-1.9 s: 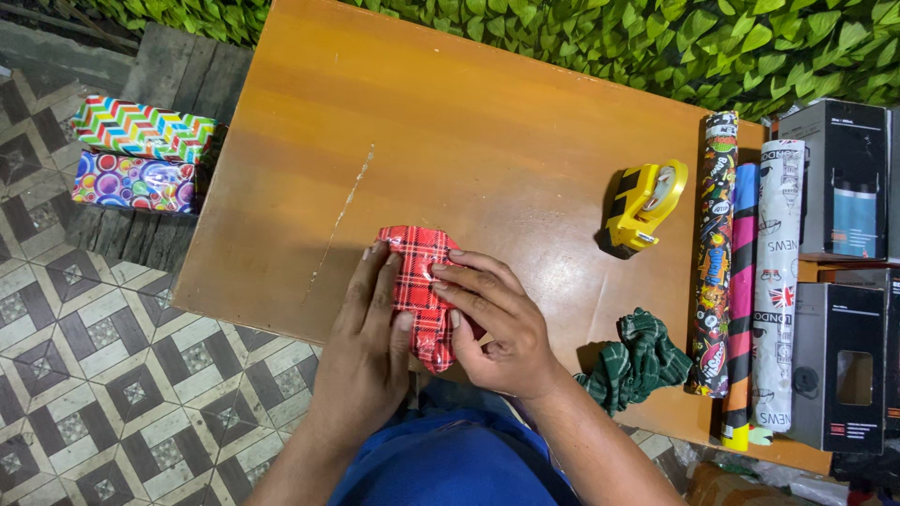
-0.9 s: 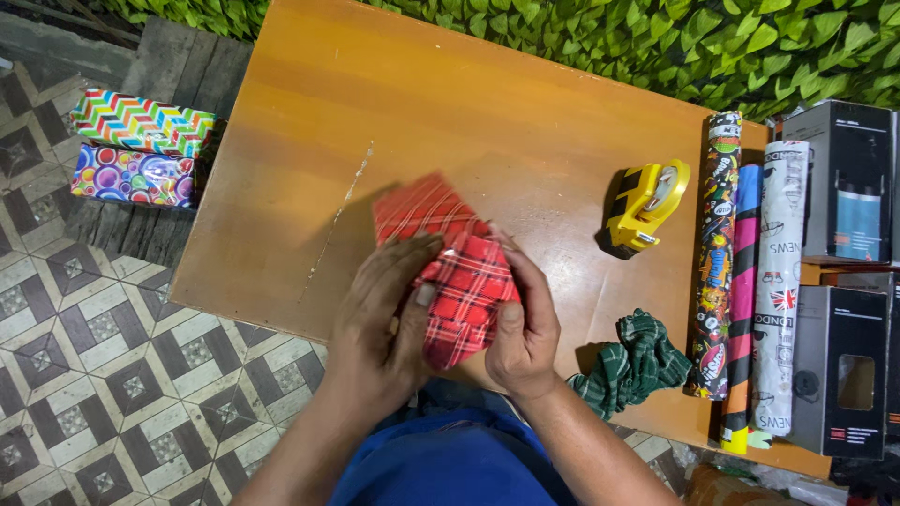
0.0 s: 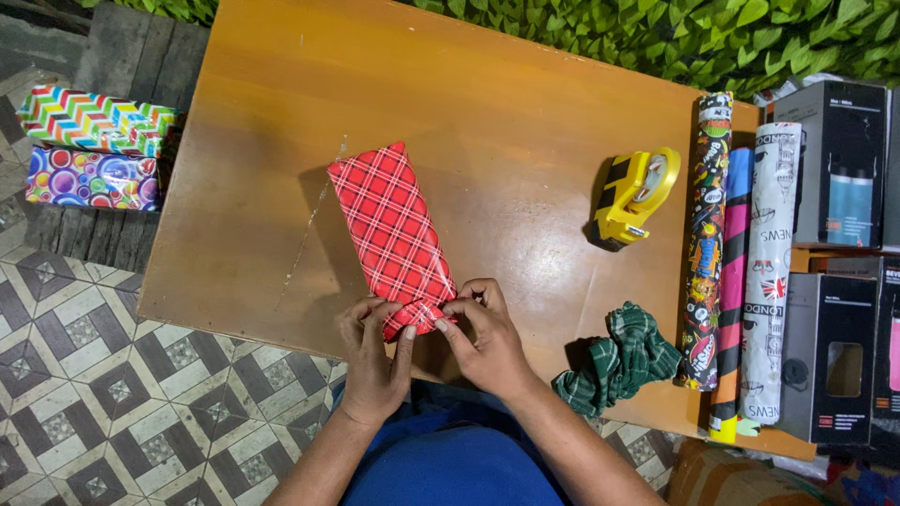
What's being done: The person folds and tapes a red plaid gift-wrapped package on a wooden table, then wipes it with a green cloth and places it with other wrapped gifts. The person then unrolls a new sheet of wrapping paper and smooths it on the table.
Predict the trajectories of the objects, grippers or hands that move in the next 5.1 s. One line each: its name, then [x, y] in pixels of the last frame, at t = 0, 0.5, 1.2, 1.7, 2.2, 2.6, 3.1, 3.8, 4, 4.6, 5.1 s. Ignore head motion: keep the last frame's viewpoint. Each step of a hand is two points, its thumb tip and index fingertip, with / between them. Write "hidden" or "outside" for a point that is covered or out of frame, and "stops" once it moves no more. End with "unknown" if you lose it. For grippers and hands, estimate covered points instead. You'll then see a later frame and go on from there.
red plaid wrapped package: [392, 236] [397, 242] [396, 240] [395, 239] [397, 240] [409, 238] stops
left hand: [412, 330]/[395, 300] [397, 333]/[389, 328] [392, 327]/[385, 317] [393, 319]/[387, 315] [389, 313]/[379, 304] [394, 311]/[396, 297] [399, 310]/[393, 297] stops
right hand: [438, 324]/[444, 311] [449, 333]/[450, 320] [437, 314]/[448, 320] [421, 308]/[437, 291] [420, 300]/[439, 288] [422, 298]/[440, 290] [610, 273]/[606, 278] [656, 223]/[656, 225] [646, 224]/[648, 229] [641, 239]/[630, 235] [624, 243]/[617, 249]

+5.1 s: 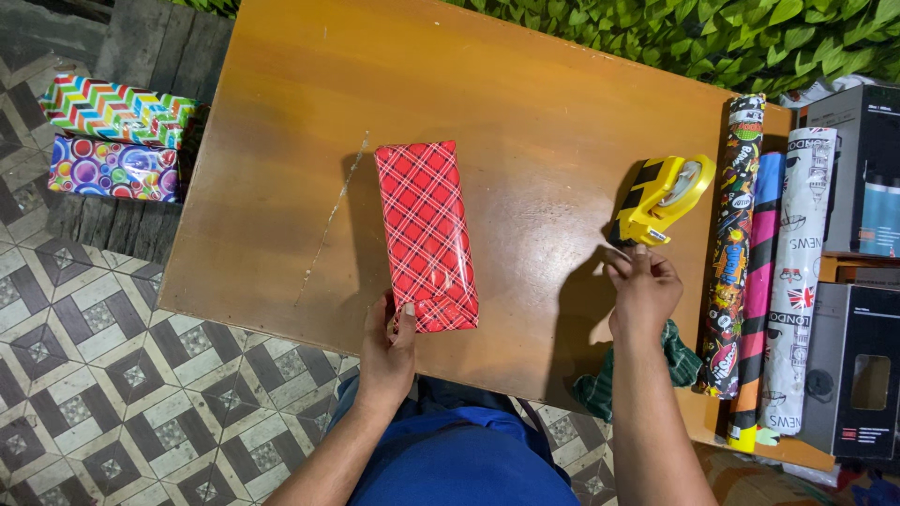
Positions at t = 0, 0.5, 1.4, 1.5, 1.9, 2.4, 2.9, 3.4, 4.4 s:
red plaid wrapped package: [427, 236] [424, 236] [426, 222] [427, 222] [425, 215] [421, 215] [427, 213] [424, 212] [427, 229]
right hand: [643, 247]/[635, 253] [615, 257]/[608, 256] [423, 328]/[433, 322] [428, 327]/[438, 321] [421, 318]/[429, 316] [427, 316]/[429, 307] [426, 314]/[419, 303] [431, 310]/[434, 286] [443, 248]/[483, 243]

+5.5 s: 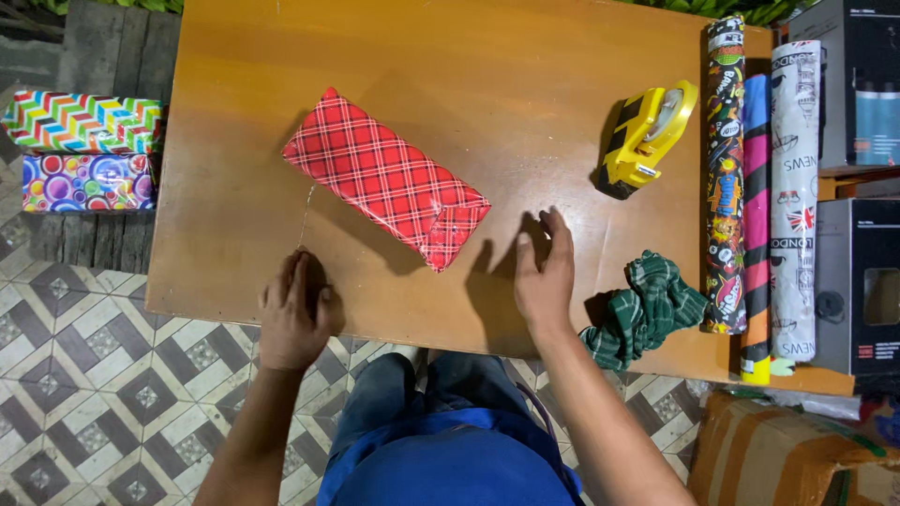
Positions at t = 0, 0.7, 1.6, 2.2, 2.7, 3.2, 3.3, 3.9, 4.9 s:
red plaid wrapped package: [388, 179] [388, 179] [421, 230] [445, 245] [459, 230] [431, 242] [458, 235] [429, 238] [417, 254]
green checked cloth: [643, 309] [643, 309] [643, 309] [555, 323] [377, 235] [440, 213] [413, 226] [500, 236] [467, 209]
left hand: [324, 291]/[301, 254] [319, 226]/[254, 165] [374, 304]/[313, 214] [393, 318]/[334, 230] [383, 312]/[342, 231] [382, 307]/[341, 229] [384, 307]/[341, 229] [369, 287]/[321, 230] [380, 320]/[333, 239]
right hand: [518, 242]/[545, 209] [472, 318]/[497, 273] [544, 322]/[573, 307] [544, 336]/[566, 307] [393, 307]/[370, 255] [426, 295]/[412, 240] [409, 313]/[393, 253] [490, 319]/[499, 261] [458, 288]/[453, 229]

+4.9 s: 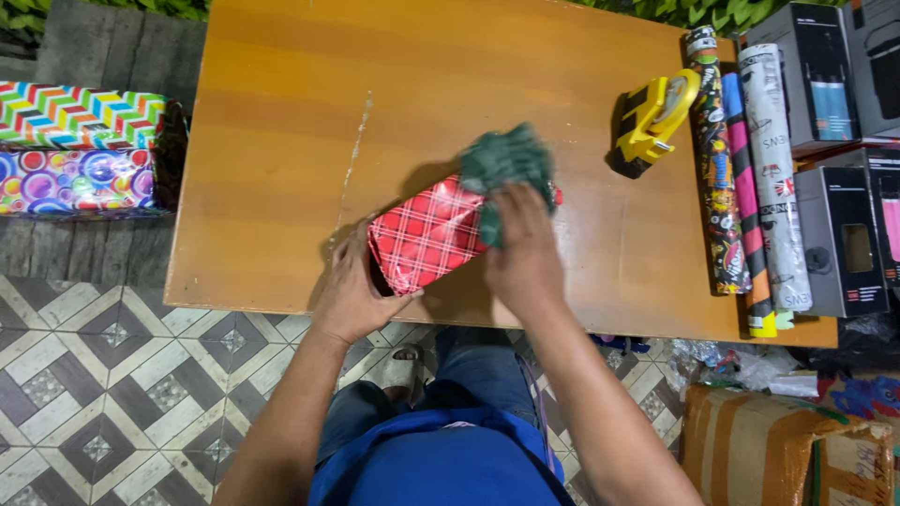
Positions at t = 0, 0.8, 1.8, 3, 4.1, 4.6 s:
red plaid wrapped package: [447, 228] [438, 197] [431, 167] [386, 198] [387, 207] [394, 191]
green checked cloth: [506, 169] [566, 165] [357, 180] [419, 156] [443, 153] [482, 156]
left hand: [419, 293]/[367, 216] [385, 250]/[362, 229] [391, 266]/[319, 199] [374, 277]/[299, 207] [377, 262]/[311, 204] [378, 266]/[304, 201]
right hand: [499, 247]/[496, 187] [562, 233]/[571, 169] [392, 267]/[357, 201] [410, 253]/[395, 180] [434, 244]/[417, 183] [497, 219]/[494, 161]

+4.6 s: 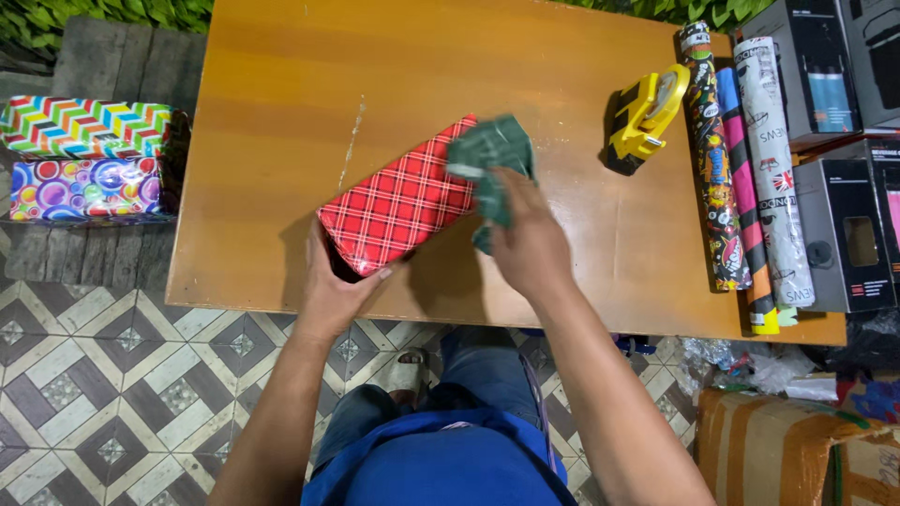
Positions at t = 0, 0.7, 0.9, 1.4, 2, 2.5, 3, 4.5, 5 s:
red plaid wrapped package: [405, 197] [450, 202] [455, 197] [363, 178] [395, 236] [370, 254] [361, 263] [127, 233] [142, 231]
green checked cloth: [492, 162] [543, 238] [539, 246] [584, 238] [567, 235] stops
left hand: [389, 270]/[318, 206] [481, 275]/[386, 143] [491, 263]/[379, 146] [385, 231]/[293, 181] [327, 275]/[326, 269] [301, 302]/[287, 280] [290, 312]/[271, 294] [141, 250]/[141, 265] [150, 244]/[150, 243]
right hand: [506, 224]/[503, 167] [525, 279]/[557, 228] [525, 289]/[546, 242] [553, 277]/[598, 231] [459, 242]/[472, 209] [426, 253]/[438, 225] [423, 272]/[446, 237] [167, 254]/[205, 235] [113, 214]/[145, 186]

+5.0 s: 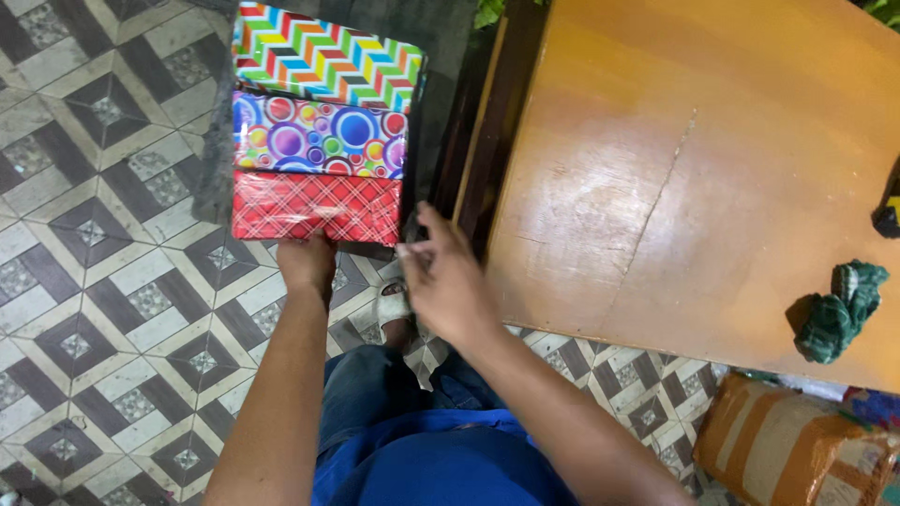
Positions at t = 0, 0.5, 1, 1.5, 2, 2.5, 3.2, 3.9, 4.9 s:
red plaid wrapped package: [316, 208] [302, 225] [302, 221] [276, 176] [287, 150] [321, 178] stops
gift wrapped in colorful circle paper: [319, 136] [319, 136] [319, 136] [297, 103] [298, 72] [314, 91] stops
gift wrapped in multicolor zigzag paper: [328, 59] [328, 59] [328, 59] [321, 52] [319, 29] [318, 4] stops
left hand: [322, 225]/[315, 220] [300, 251]/[263, 265] [299, 248]/[250, 238] [262, 207]/[208, 196] [293, 191]/[249, 186] [520, 300]/[508, 255] [656, 342]/[655, 293] [656, 327]/[657, 280] [671, 318]/[666, 270]
right hand: [403, 249]/[427, 205] [559, 278]/[575, 249] [558, 289]/[570, 261] [556, 296]/[567, 264] [641, 314]/[691, 283] [702, 334]/[746, 315] [734, 345]/[770, 309] [758, 344]/[794, 307] [765, 337]/[802, 304]

